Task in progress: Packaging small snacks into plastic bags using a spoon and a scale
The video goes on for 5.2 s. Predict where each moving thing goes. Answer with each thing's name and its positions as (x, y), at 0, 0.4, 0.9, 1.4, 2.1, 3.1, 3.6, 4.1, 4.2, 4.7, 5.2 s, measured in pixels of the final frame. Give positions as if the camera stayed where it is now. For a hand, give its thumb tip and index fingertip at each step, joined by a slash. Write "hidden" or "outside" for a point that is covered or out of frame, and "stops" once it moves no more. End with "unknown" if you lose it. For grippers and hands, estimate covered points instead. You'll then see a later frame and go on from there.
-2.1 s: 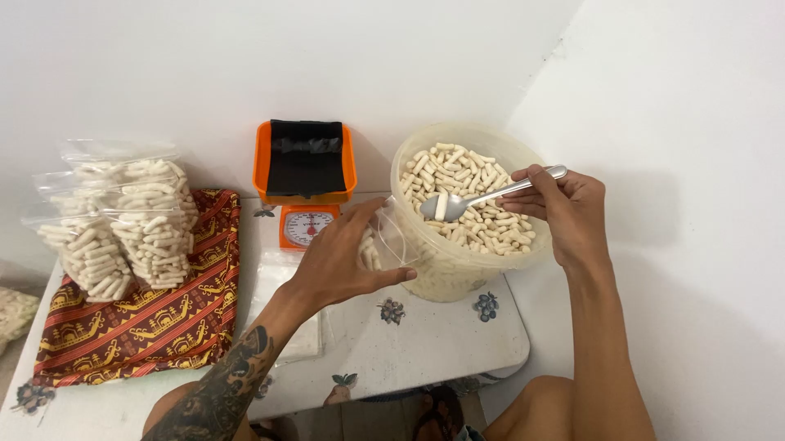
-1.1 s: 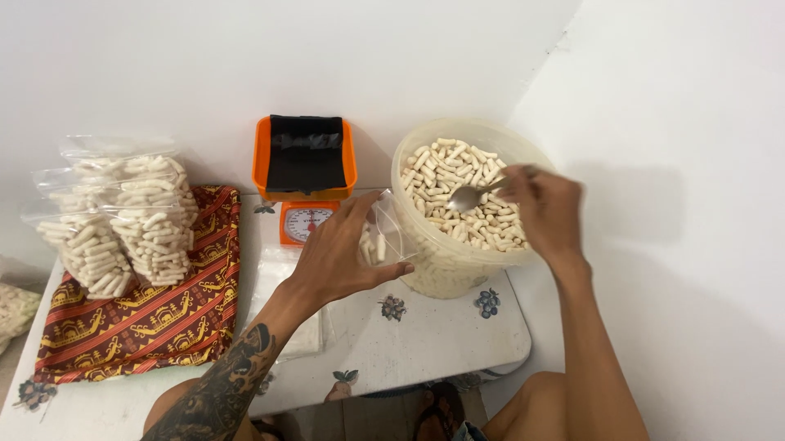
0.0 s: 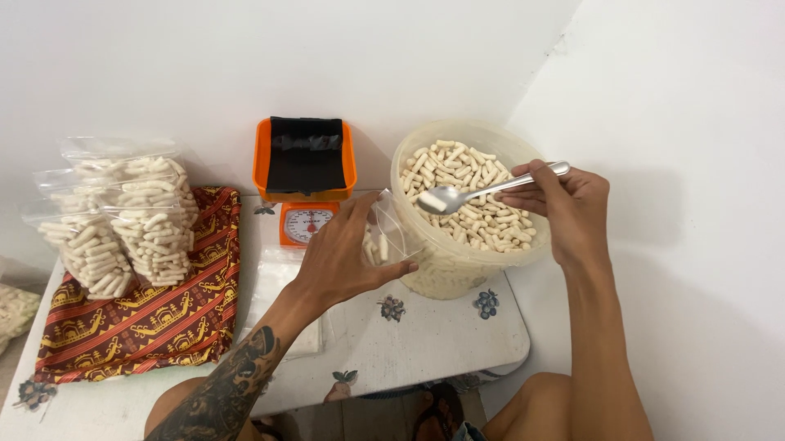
metal spoon: (488, 190) (423, 212) (475, 198) (476, 200) (480, 194) (475, 204) (479, 201) (495, 190) (488, 192) (471, 188) (475, 205)
right hand: (534, 166)/(513, 174) (447, 196)/(433, 201) (485, 177)/(477, 195) (506, 176)/(490, 186) (518, 174)/(501, 181) (503, 180)/(487, 190) (514, 176)/(495, 185) (535, 169)/(515, 176) (527, 170)/(508, 177) (511, 169)/(491, 175) (498, 183)/(482, 196)

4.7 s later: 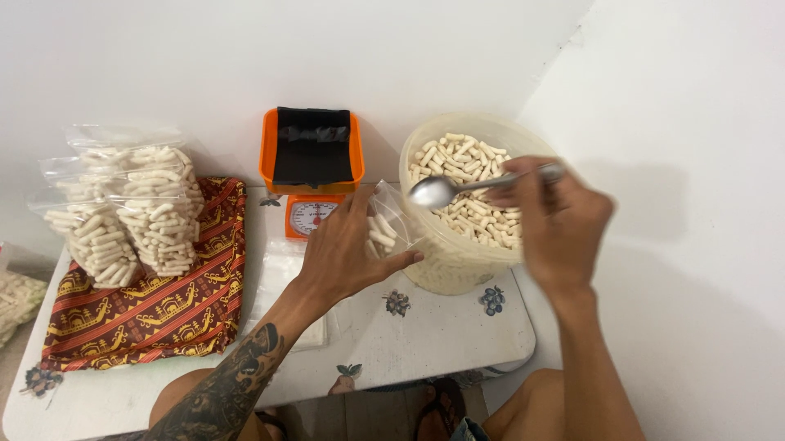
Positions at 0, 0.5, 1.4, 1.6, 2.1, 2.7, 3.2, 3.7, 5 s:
metal spoon: (482, 184) (484, 201) (503, 185) (484, 189) (447, 210) (490, 198) (488, 197) (503, 189) (457, 202)
right hand: (525, 165)/(503, 171) (509, 179)/(492, 192) (550, 165)/(529, 173) (531, 169)/(509, 177) (479, 199)/(461, 201) (512, 176)/(499, 192) (525, 173)/(507, 183) (545, 169)/(525, 177) (489, 189)/(474, 195)

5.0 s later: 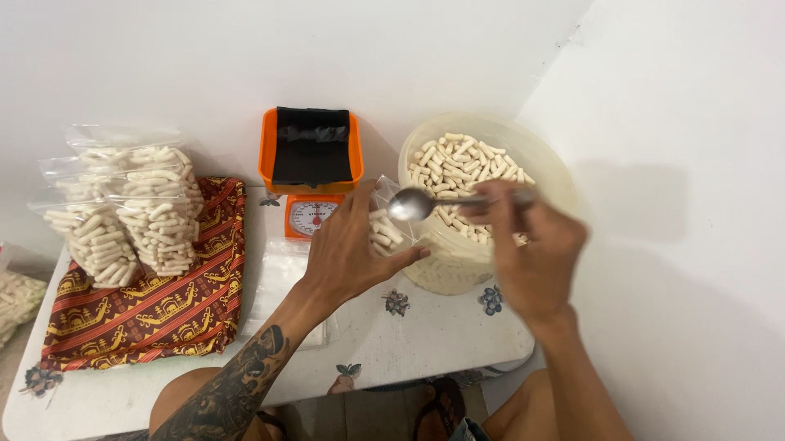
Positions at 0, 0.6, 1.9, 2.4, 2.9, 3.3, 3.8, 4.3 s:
metal spoon: (457, 201) (484, 204) (472, 194) (510, 177) (489, 201) (502, 195) (488, 199) (458, 204)
left hand: (429, 259)/(382, 184) (432, 264)/(392, 186) (425, 276)/(398, 197) (423, 265)/(388, 190) (425, 263)/(390, 188) (425, 263)/(389, 189) (426, 276)/(396, 199) (428, 271)/(390, 197)
right hand: (490, 189)/(475, 194) (507, 184)/(492, 193) (511, 179)/(489, 186) (557, 158)/(530, 168) (516, 183)/(498, 192) (539, 174)/(520, 183) (527, 169)/(506, 184) (493, 184)/(475, 195)

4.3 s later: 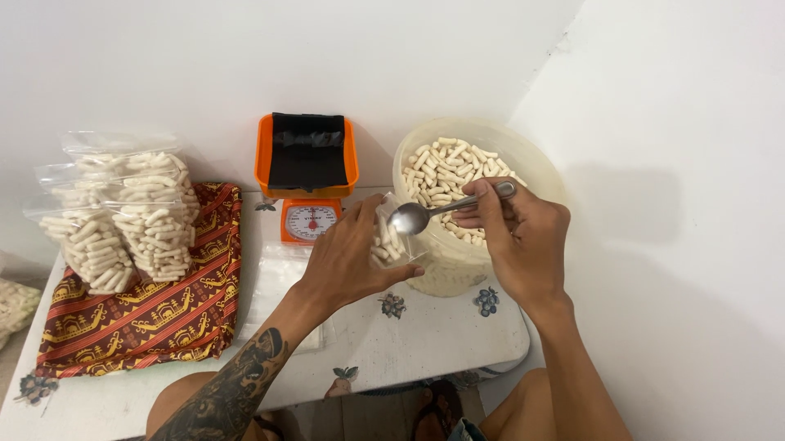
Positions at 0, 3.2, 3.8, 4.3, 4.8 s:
metal spoon: (450, 206) (497, 235) stops
clear zip bag of snacks: (390, 241) (364, 225) (355, 231) (363, 261) (349, 247)
left hand: (423, 273)/(384, 200) (405, 257)/(352, 184) (369, 269)/(331, 183) (328, 267)/(298, 197) (317, 255)/(327, 244)
right hand: (483, 186)/(466, 196) (447, 250)/(443, 231) (393, 229)/(391, 237) (395, 253)/(388, 254) (397, 233)/(387, 235)

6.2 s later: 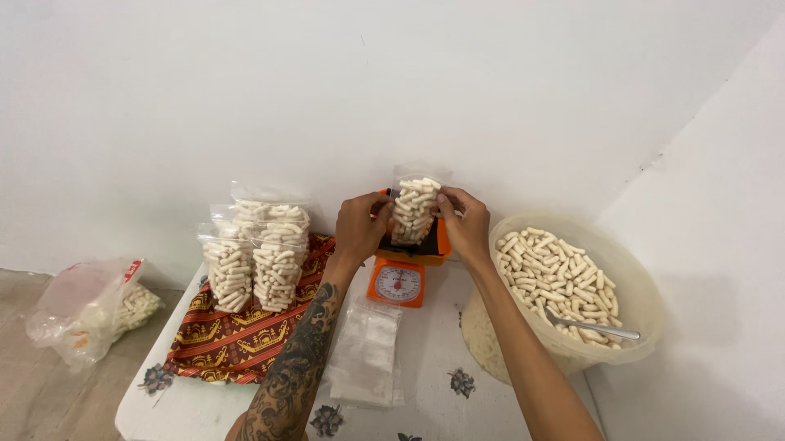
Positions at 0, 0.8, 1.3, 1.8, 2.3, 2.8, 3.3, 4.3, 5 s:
clear zip bag of snacks: (415, 207) (414, 205) (440, 237) (427, 327) (425, 345) (424, 347) (424, 349) (421, 347) (431, 335)
left hand: (388, 205)/(391, 202) (389, 203)/(391, 198) (434, 229)/(420, 189) (437, 317)/(435, 297) (431, 340)/(433, 325) (430, 333)/(428, 332) (428, 335)/(429, 335) (425, 335)/(424, 333) (445, 309)/(443, 297)
right hand: (442, 195)/(439, 190) (442, 194)/(435, 191) (478, 227)/(466, 222) (454, 321)/(445, 321) (455, 338)/(449, 318) (447, 339)/(442, 327) (442, 339)/(440, 335) (444, 341)/(442, 331) (453, 312)/(453, 305)

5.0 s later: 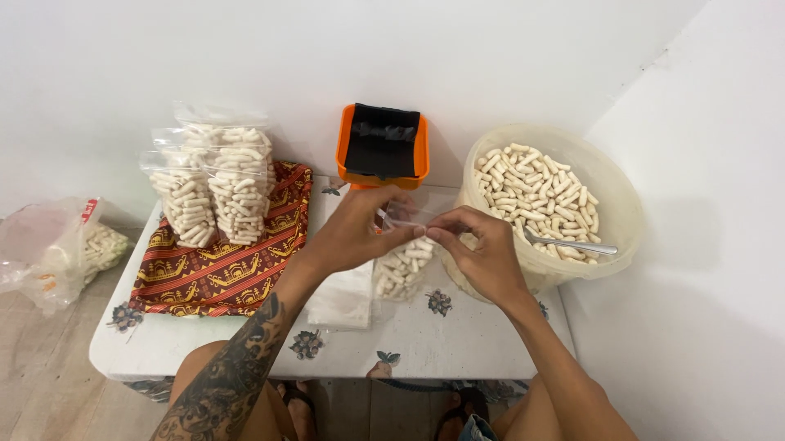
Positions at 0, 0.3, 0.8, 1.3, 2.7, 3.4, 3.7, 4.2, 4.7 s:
clear zip bag of snacks: (404, 258) (408, 248) (413, 251) (413, 253) (412, 252) (409, 244) (409, 239) (401, 241) (398, 244)
left hand: (417, 232)/(416, 219) (418, 221)/(413, 218) (426, 223)/(422, 218) (427, 224)/(424, 222) (431, 232)/(427, 224) (417, 225)/(418, 221) (414, 223)/(413, 213) (410, 221)/(410, 218) (409, 217)/(408, 214)
right hand: (428, 234)/(427, 227) (440, 223)/(440, 211) (450, 220)/(450, 220) (452, 223)/(451, 225) (441, 225)/(440, 223) (434, 225)/(430, 224) (436, 220)/(433, 220) (425, 223)/(421, 220) (425, 222)/(423, 221)

